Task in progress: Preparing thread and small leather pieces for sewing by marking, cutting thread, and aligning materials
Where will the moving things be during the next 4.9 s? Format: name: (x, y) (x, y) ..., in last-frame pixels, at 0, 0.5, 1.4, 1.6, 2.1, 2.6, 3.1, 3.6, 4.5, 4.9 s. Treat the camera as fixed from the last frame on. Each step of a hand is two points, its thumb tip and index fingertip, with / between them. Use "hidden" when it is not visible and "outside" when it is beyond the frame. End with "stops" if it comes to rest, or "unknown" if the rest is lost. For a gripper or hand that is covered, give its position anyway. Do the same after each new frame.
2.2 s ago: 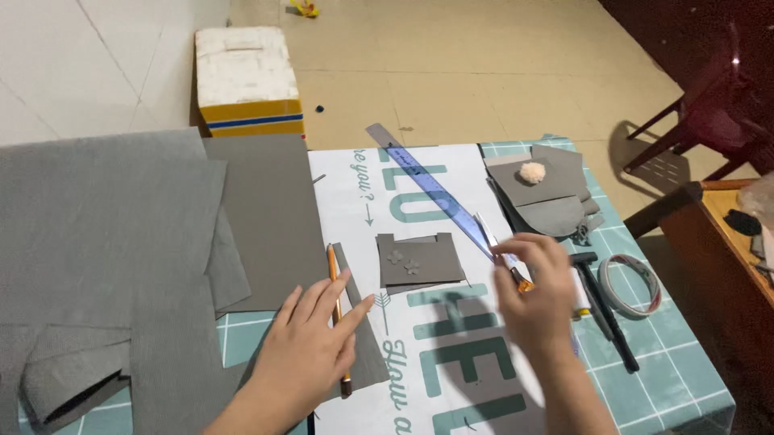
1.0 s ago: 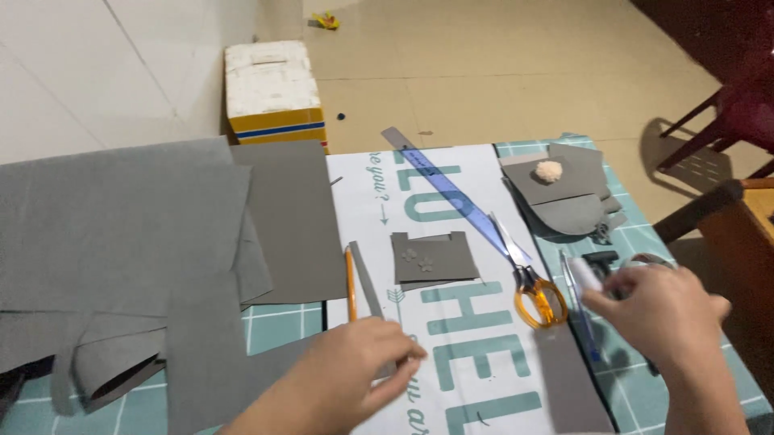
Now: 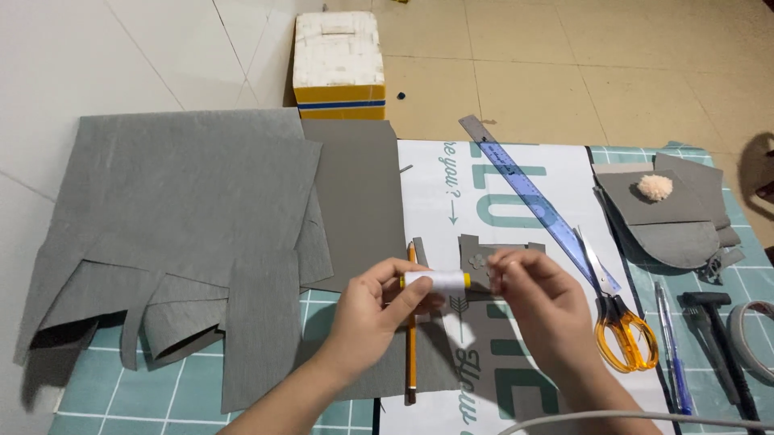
white thread spool with yellow core: (435, 280) (425, 272) (349, 311) (351, 308) (350, 305) (350, 306) (350, 306) (350, 306) (325, 309) (325, 309)
thin sewing needle: hidden hidden hidden hidden hidden hidden hidden (696, 337) (450, 308) (437, 306)
left hand: (426, 283)/(431, 280) (416, 281)/(421, 260) (342, 308)/(349, 303) (349, 304)/(351, 300) (350, 311)/(355, 304) (349, 308)/(355, 305) (350, 307)/(356, 305) (350, 307)/(356, 306) (438, 305)/(441, 301) (428, 292)/(430, 287)
right hand: (508, 275)/(498, 274) (649, 238)/(645, 236) (666, 329)/(661, 318) (654, 323)/(646, 326) (661, 325)/(654, 330) (663, 326)/(663, 325) (659, 345)/(669, 337) (695, 344)/(702, 345) (446, 322)/(441, 314) (441, 318)/(440, 249)

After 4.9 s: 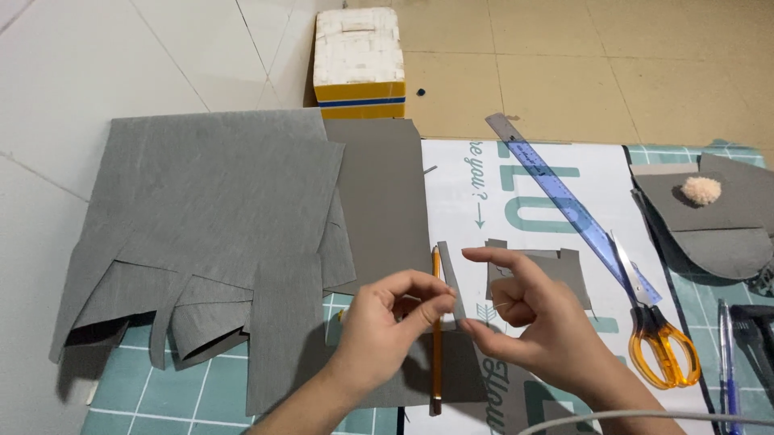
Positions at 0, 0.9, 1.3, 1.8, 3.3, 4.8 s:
thin sewing needle: (461, 314) (458, 320) (452, 305) (453, 297) (458, 310) (456, 307)
left hand: (451, 300)/(453, 294) (456, 311)/(454, 317) (446, 299)/(446, 308) (446, 297)/(446, 297) (464, 318)/(461, 318) (465, 319)/(458, 316)
right hand: (464, 327)/(464, 254) (458, 341)/(457, 268) (463, 316)/(460, 306) (462, 304)/(467, 300) (467, 316)/(467, 320) (467, 316)/(462, 315)

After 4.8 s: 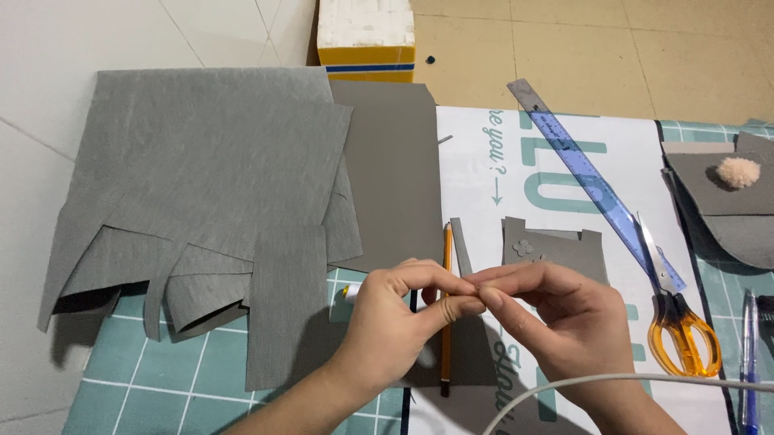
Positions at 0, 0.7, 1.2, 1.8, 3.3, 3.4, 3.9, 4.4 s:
white thread spool with yellow core: (351, 291) (351, 291) (351, 291) (351, 291) (428, 243) (442, 253) (457, 272) (420, 230)
thin sewing needle: (478, 290) (476, 294) (468, 352) (558, 385) (551, 370) stops
length of white thread: hidden hidden (423, 296) (396, 280) hidden hidden hidden hidden
left hand: (483, 302)/(476, 298) (473, 287)/(467, 293) (368, 217)/(391, 214) (306, 174)/(315, 188) (415, 240)/(437, 257) (425, 248)/(453, 255) (452, 271)/(465, 279) (412, 232)/(419, 225)
right hand: (486, 299)/(481, 298) (475, 297)/(470, 308) (472, 353)/(478, 364) (562, 367)/(566, 392) (575, 331)/(571, 315) (520, 289)/(503, 265) (475, 268)/(464, 280) (506, 247)/(507, 262)

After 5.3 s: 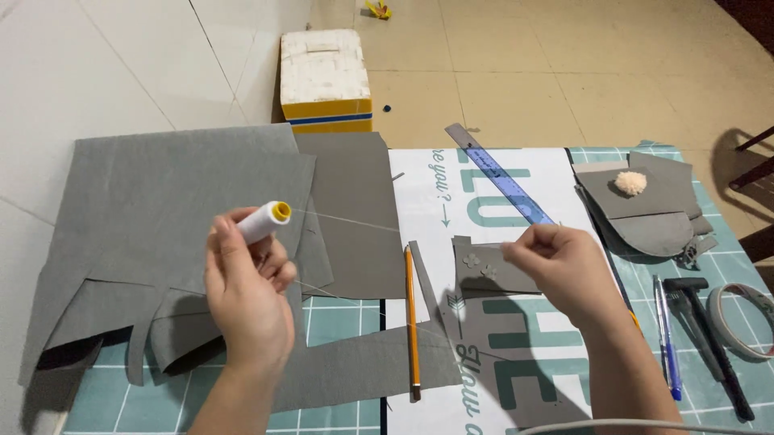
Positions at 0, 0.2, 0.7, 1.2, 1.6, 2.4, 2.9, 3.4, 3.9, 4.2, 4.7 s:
white thread spool with yellow core: (260, 222) (314, 235) (408, 294) (341, 239) (346, 246) (383, 246) (379, 241) (389, 250) (354, 240) (360, 252) (438, 305)
orange-handled scissors: (634, 319) (634, 319) (634, 319) (634, 319) (634, 319) (661, 316) (455, 348) (435, 301) (575, 312) (651, 328) (601, 339)
length of white thread: (363, 224) (367, 226) (377, 232) (388, 238) (398, 276) hidden hidden hidden (439, 335) (443, 334) hidden
left hand: (218, 223)/(258, 218) (275, 229)/(305, 235) (405, 284)/(400, 293) (306, 228)/(338, 234) (310, 233)/(339, 245) (360, 246)/(379, 260) (355, 241)/(379, 247) (364, 252)/(383, 254) (345, 239)/(347, 246) (360, 251)/(353, 258) (442, 323)/(435, 301)
right hand: (501, 247)/(523, 268) (485, 284)/(477, 282) (432, 317)/(408, 298) (479, 253)/(483, 280) (584, 276)/(585, 272) (675, 342)/(681, 318) (493, 360)/(475, 405) (468, 300)/(465, 371) (581, 342)/(590, 337) (667, 367)/(688, 335) (539, 306)/(525, 281)

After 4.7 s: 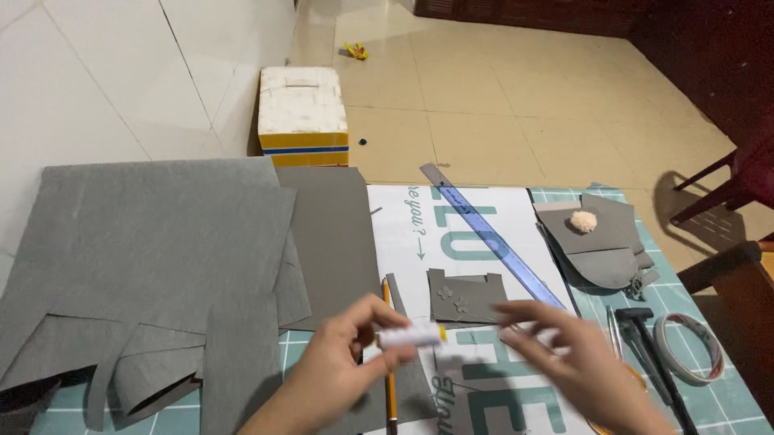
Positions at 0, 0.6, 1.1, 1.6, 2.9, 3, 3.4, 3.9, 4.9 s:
white thread spool with yellow core: (411, 336) (482, 301) (544, 271) stops
length of white thread: hidden hidden hidden (351, 309) (365, 309) (366, 309) (372, 305) (378, 307) (476, 305)
left hand: (415, 354)/(409, 333) (355, 292)/(358, 251) (326, 297)/(300, 241) (322, 285)/(310, 248) (361, 297)/(368, 277) (364, 298)/(368, 277) (370, 306)/(371, 270) (376, 313)/(383, 270) (379, 327)/(409, 318)
right hand: (505, 336)/(491, 312) (541, 274)/(545, 259) (434, 299)/(431, 283) (365, 315)/(370, 307) (374, 312)/(407, 309) (376, 313)/(405, 304) (380, 309)/(375, 294) (387, 304)/(385, 307) (616, 228)/(628, 232)

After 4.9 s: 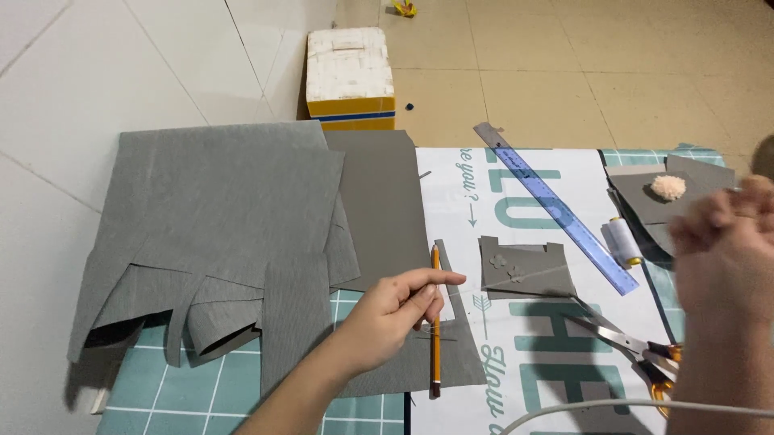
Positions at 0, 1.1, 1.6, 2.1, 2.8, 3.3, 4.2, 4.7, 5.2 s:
length of white thread: (538, 273) (516, 293) (502, 323) (502, 299) (463, 296) (450, 289) (454, 292) stops
left hand: (433, 289)/(464, 283) (402, 302)/(419, 284) (399, 316)/(405, 313) (349, 290)/(357, 291) (456, 295)/(462, 304) (438, 285)/(441, 294) (454, 303)/(457, 307) (443, 297)/(445, 303) (440, 294)/(442, 300)

